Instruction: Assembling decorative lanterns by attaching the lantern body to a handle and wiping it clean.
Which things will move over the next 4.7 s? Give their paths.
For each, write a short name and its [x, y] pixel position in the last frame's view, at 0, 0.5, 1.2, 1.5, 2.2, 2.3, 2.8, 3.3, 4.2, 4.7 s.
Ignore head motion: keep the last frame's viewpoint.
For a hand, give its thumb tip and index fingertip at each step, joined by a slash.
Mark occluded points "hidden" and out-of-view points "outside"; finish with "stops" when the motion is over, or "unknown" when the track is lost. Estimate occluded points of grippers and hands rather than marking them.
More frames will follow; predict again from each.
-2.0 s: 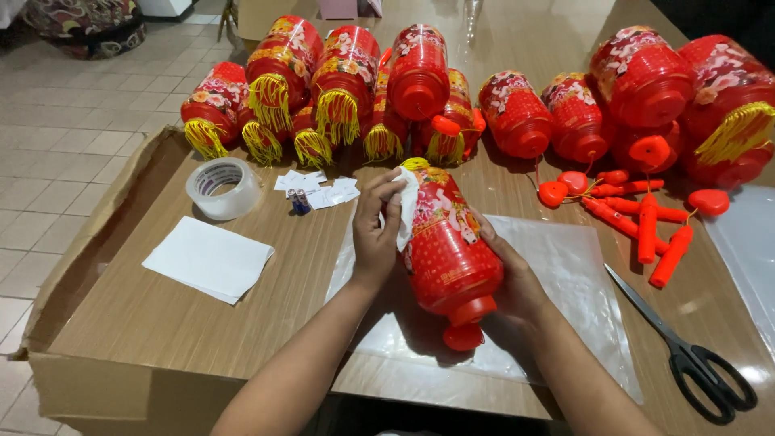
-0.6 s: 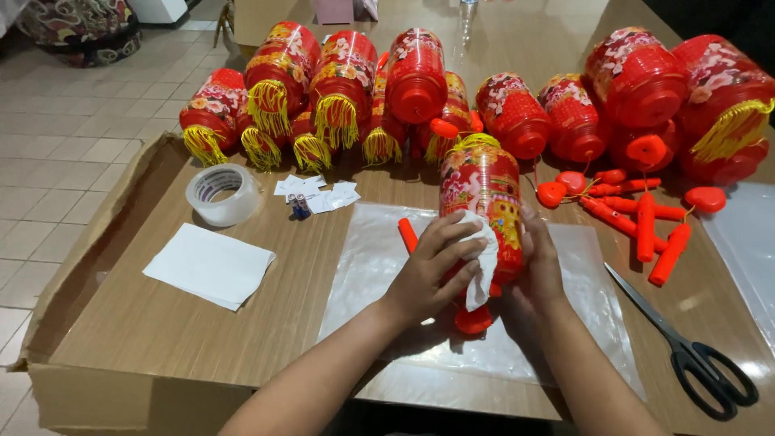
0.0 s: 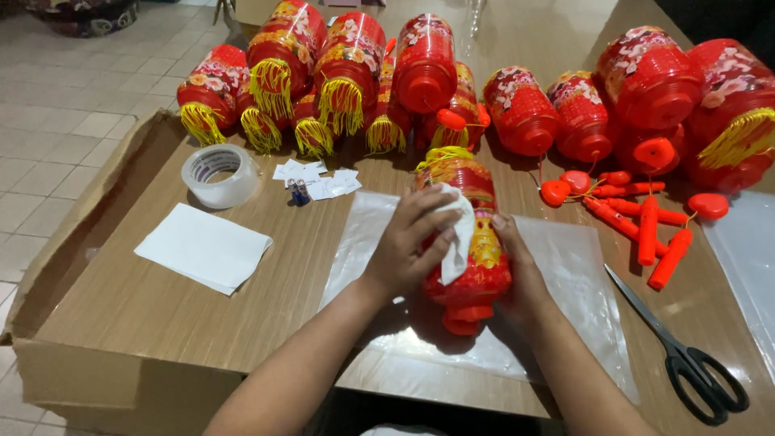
red floral lantern with yellow tassel: [461, 237] [490, 213] [454, 232] [471, 220] [457, 261] [461, 263] [468, 249] [498, 218] [458, 242] [471, 218]
crumpled white wiping tissue: [457, 233] [485, 274] [441, 227] [471, 262] [419, 219] [427, 221] [457, 242] [494, 270] [450, 229] [430, 222]
left hand: [451, 235]/[460, 215] [489, 276]/[494, 268] [440, 221]/[444, 215] [473, 261]/[479, 253] [414, 209]/[425, 202] [424, 210]/[434, 205] [452, 238]/[462, 229] [489, 282]/[502, 261] [442, 226]/[447, 206] [416, 215]/[421, 203]
right hand: [499, 220]/[480, 210] [520, 211]/[525, 203] [485, 232]/[484, 206] [502, 219]/[506, 195] [495, 230]/[470, 209] [494, 230]/[473, 207] [494, 228]/[489, 194] [536, 214]/[535, 192] [475, 241]/[490, 201] [465, 269]/[518, 178]

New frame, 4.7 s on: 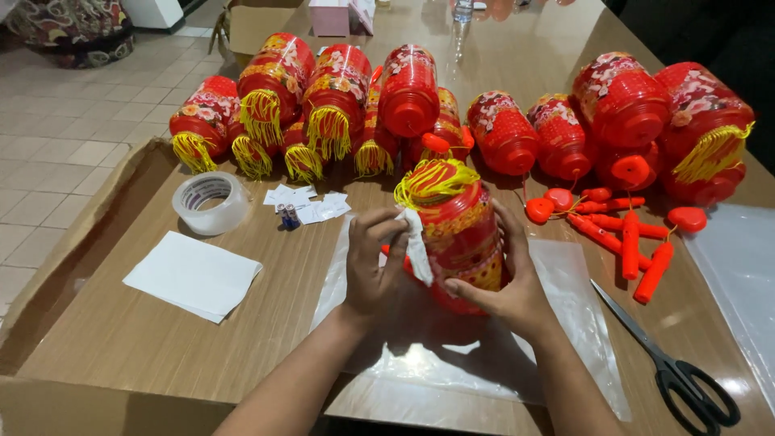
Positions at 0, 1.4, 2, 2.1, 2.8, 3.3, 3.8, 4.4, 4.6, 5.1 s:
crumpled white wiping tissue: [415, 243] [407, 184] [454, 257] [437, 247] [425, 249] [407, 243] [396, 239] [400, 236] [412, 252] [405, 244]
left hand: [402, 237]/[406, 225] [384, 208]/[390, 201] [434, 255]/[436, 245] [416, 241]/[415, 233] [403, 232]/[406, 222] [392, 220]/[397, 214] [385, 215]/[388, 212] [383, 213]/[387, 211] [397, 223]/[399, 219] [392, 218]/[395, 213]
right hand: [452, 288]/[498, 198] [452, 296]/[493, 199] [460, 287]/[489, 208] [454, 296]/[475, 213] [461, 293]/[482, 214] [457, 298]/[474, 217] [456, 302]/[466, 221] [457, 302]/[476, 218] [461, 300]/[479, 218] [462, 284]/[503, 189]

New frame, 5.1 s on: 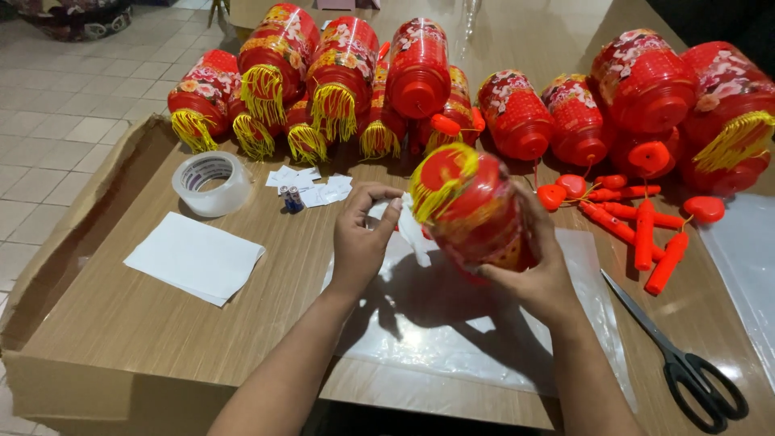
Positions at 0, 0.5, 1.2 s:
red floral lantern with yellow tassel: [475, 213] [522, 196] [531, 191]
crumpled white wiping tissue: [412, 230] [466, 278] [294, 274]
left hand: [399, 202]/[402, 197] [462, 259]/[464, 249] [291, 258]/[290, 239]
right hand: [470, 273]/[518, 173] [566, 204]/[538, 180] [589, 187]/[531, 176]

